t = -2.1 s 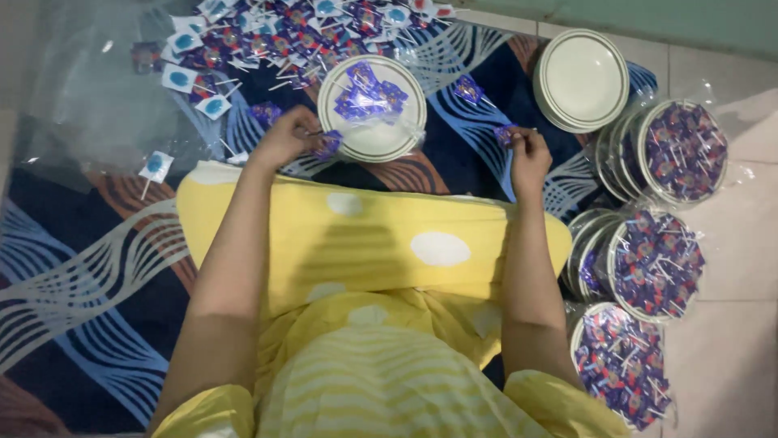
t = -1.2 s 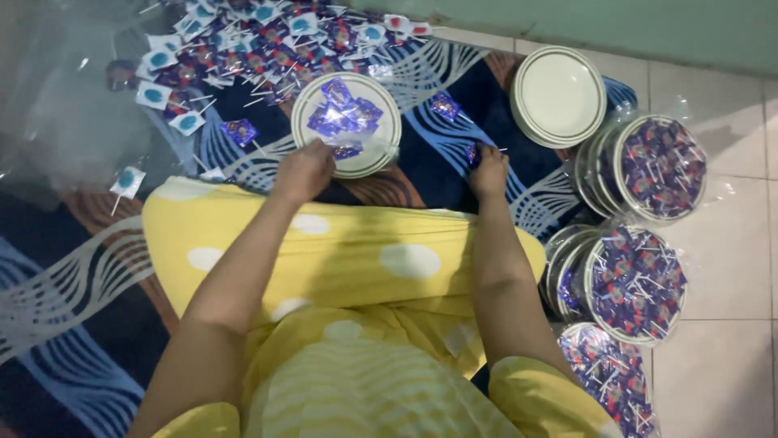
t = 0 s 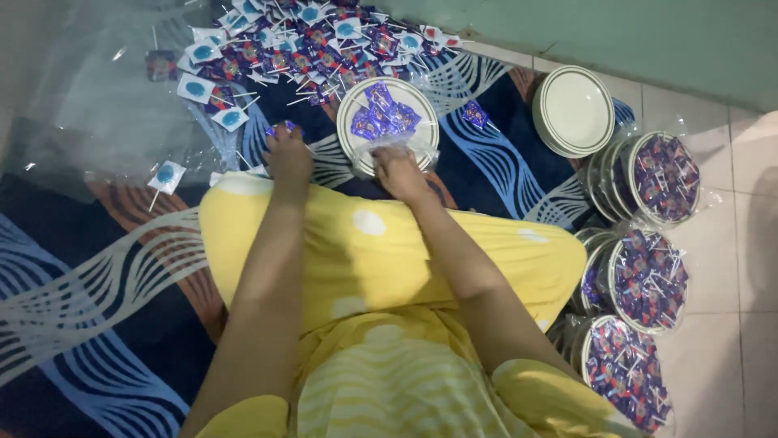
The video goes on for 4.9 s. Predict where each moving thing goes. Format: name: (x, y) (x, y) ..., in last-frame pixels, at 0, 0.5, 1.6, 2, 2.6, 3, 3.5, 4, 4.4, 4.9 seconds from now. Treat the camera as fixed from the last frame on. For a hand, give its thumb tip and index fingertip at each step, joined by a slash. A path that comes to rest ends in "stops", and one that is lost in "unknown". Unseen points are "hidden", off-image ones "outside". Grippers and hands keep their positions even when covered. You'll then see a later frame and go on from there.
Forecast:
cream plate with green rim in clear bag: (388, 128) (388, 128) (388, 128) (388, 128) (388, 128) (388, 128) (388, 128) (393, 133) (385, 142) (387, 143)
purple wrapped lollipop: (283, 130) (316, 139) (383, 155) (387, 155) hidden hidden hidden hidden hidden hidden
purple wrapped lollipop: (473, 114) (473, 114) (469, 130) (453, 135) (396, 161) (393, 153) (396, 144) (388, 160) hidden hidden
purple and red wrapped lollipop: hidden hidden hidden hidden hidden (271, 167) (279, 129) (299, 128) (310, 130) (302, 129)
left hand: (297, 146)/(300, 133) (310, 139)/(304, 136) (382, 187)/(390, 167) (379, 184)/(385, 151) (246, 165)/(248, 157) (249, 156)/(254, 151) (262, 138)/(267, 122) (278, 134)/(280, 126) (313, 129)/(316, 118) (341, 123)/(338, 111)
right hand: (376, 166)/(371, 152) (490, 151)/(489, 143) (464, 146)/(471, 126) (459, 140)/(456, 123) (404, 178)/(400, 172) (403, 175)/(394, 156) (407, 171)/(403, 143) (404, 189)/(388, 165) (401, 194)/(385, 174) (448, 93)/(447, 72)

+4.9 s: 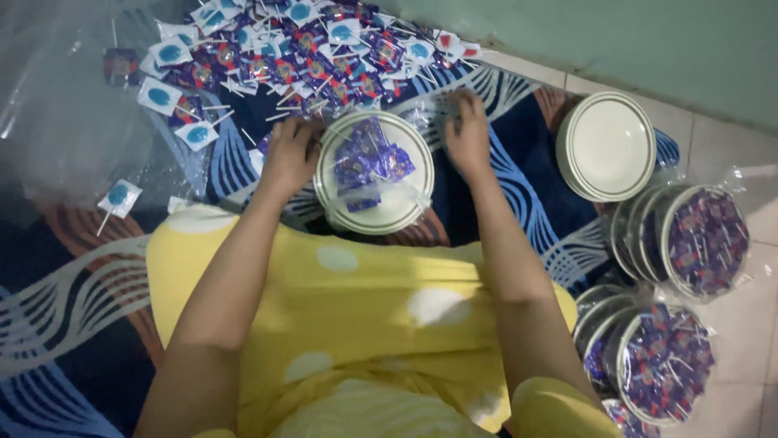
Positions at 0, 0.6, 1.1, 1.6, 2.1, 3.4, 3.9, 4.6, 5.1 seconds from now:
cream plate with green rim in clear bag: (373, 172) (373, 172) (371, 170) (369, 163) (368, 161) (366, 160) (367, 162) (396, 158) (420, 163)
red lollipop in white and purple wrapper: (449, 45) (451, 82) (431, 180) (366, 197) (368, 189) (368, 189) hidden hidden hidden
red lollipop in white and purple wrapper: (469, 51) (469, 51) (469, 51) (469, 51) (469, 51) (454, 194) (362, 202) (394, 186) hidden
left hand: (317, 146)/(315, 132) (313, 142)/(311, 125) (346, 215)/(333, 192) (343, 203)/(331, 194) (340, 189)/(328, 191) (341, 199)/(331, 190) (335, 199)/(319, 188) (346, 208)/(351, 185) (339, 203)/(344, 177)
right hand: (449, 119)/(450, 95) (445, 100)/(451, 97) (450, 189)/(452, 171) (386, 223)/(383, 196) (459, 136)/(451, 124) (463, 197)/(446, 188) (378, 202)/(366, 191) (376, 205)/(396, 183) (396, 207)/(417, 182)

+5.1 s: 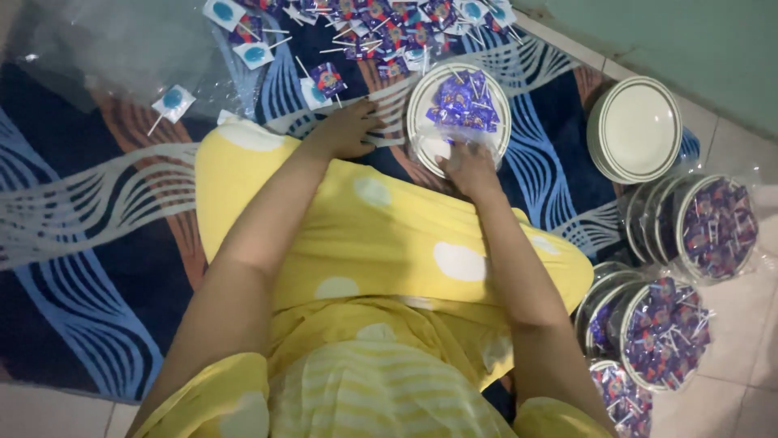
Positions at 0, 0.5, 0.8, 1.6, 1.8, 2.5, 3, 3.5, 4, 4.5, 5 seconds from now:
purple and red wrapped lollipop: (327, 80) (323, 75) (344, 80) (450, 146) (449, 146) hidden hidden hidden hidden hidden hidden
white and blue wrapped lollipop: (315, 92) (315, 92) (315, 92) (315, 92) (309, 90) (384, 80) (444, 136) (444, 147) hidden hidden hidden
purple and red wrapped lollipop: hidden hidden hidden hidden hidden hidden hidden hidden hidden (375, 54) (390, 68)
left hand: (374, 148)/(382, 125) (343, 100)/(338, 79) (342, 86)/(353, 68) (375, 75)/(371, 75) (349, 97)/(341, 87) (382, 73)/(381, 75) (430, 136)/(425, 133) (412, 143)/(411, 136) (382, 106)/(386, 104) (395, 78)/(392, 60) (401, 91)/(404, 80)
right hand: (432, 154)/(453, 136) (489, 141)/(482, 139) (490, 137)/(483, 134) (464, 164)/(469, 156) (457, 160)/(462, 150) (504, 143)/(505, 129) (452, 152)/(453, 142) (448, 156)/(450, 143) (460, 149)/(455, 140) (485, 131)/(476, 119) (481, 135)/(473, 125)

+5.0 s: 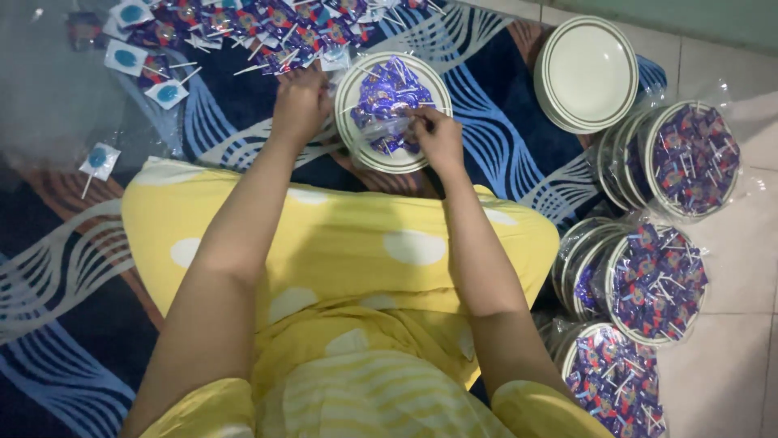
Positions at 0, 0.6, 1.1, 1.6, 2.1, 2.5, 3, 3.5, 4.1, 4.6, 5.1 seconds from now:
purple and red wrapped lollipop: (309, 75) (380, 139) (382, 139) (405, 141) (405, 141) (405, 141) hidden hidden hidden hidden hidden
purple and red wrapped lollipop: hidden hidden hidden hidden (278, 67) (307, 96) (413, 131) (408, 140) hidden hidden hidden
purple and red wrapped lollipop: hidden hidden hidden hidden hidden hidden (275, 99) (275, 99) (271, 102) (411, 144) (408, 143)
left hand: (327, 96)/(327, 84) (374, 140)/(381, 119) (362, 155)/(351, 127) (301, 107)/(288, 76) (289, 88)/(268, 52) (318, 114)/(303, 89) (412, 146)/(411, 128) (385, 142)/(375, 138) (286, 118)/(289, 117) (408, 155)/(405, 157) (356, 157)/(342, 135)
right hand: (417, 122)/(407, 113) (402, 151)/(400, 139) (393, 152)/(388, 145) (433, 124)/(423, 115) (433, 120)/(422, 110) (451, 118)/(442, 110) (478, 124)/(470, 118) (475, 113)/(468, 107) (484, 116)/(475, 110) (480, 127)/(471, 124) (429, 155)/(438, 132)

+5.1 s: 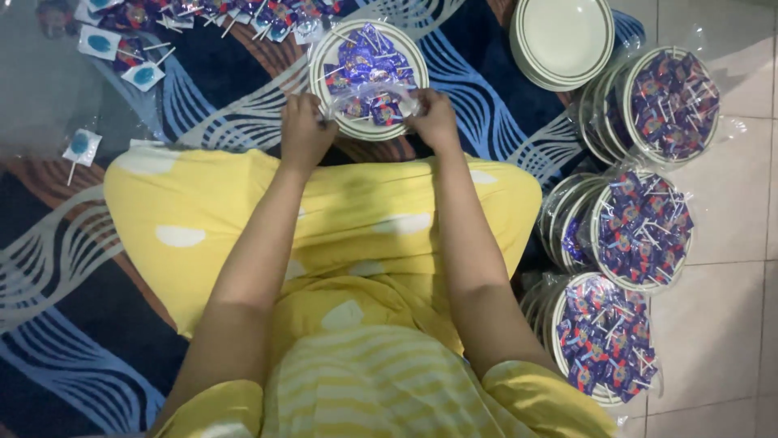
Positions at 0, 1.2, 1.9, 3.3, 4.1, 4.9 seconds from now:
cream plate with green rim in clear bag: (368, 79) (369, 76) (373, 63) (369, 67) (374, 63) (322, 48)
left hand: (332, 125)/(317, 103) (315, 112)/(312, 101) (309, 110)/(309, 109) (313, 121)/(308, 115) (327, 83)/(314, 84) (291, 89)/(289, 91)
right hand: (406, 120)/(414, 96) (415, 125)/(426, 115) (425, 110)/(426, 111) (429, 122)/(433, 115) (444, 117)/(444, 110) (439, 104)/(435, 96)

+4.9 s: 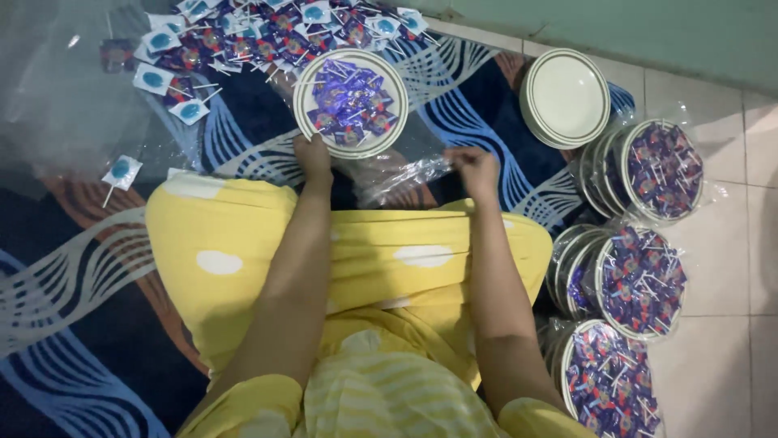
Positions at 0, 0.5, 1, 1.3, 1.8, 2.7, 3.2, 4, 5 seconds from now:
cream plate with green rim in clear bag: (350, 103) (353, 102) (352, 103) (368, 101) (355, 92) (352, 91) (356, 97) (404, 118) (425, 118)
left hand: (316, 134)/(313, 136) (322, 135)/(318, 139) (322, 137)/(317, 139) (361, 140)/(351, 132) (337, 127)/(330, 129) (337, 128)/(326, 130) (331, 125)/(327, 127) (352, 111)/(346, 101) (362, 148)/(358, 129)
right hand: (452, 159)/(449, 152) (465, 136)/(470, 136) (484, 139)/(499, 138) (387, 168)/(409, 161) (432, 169)/(435, 165) (426, 148)/(450, 137) (505, 164)/(495, 156) (440, 141)/(436, 140) (463, 161)/(472, 141)

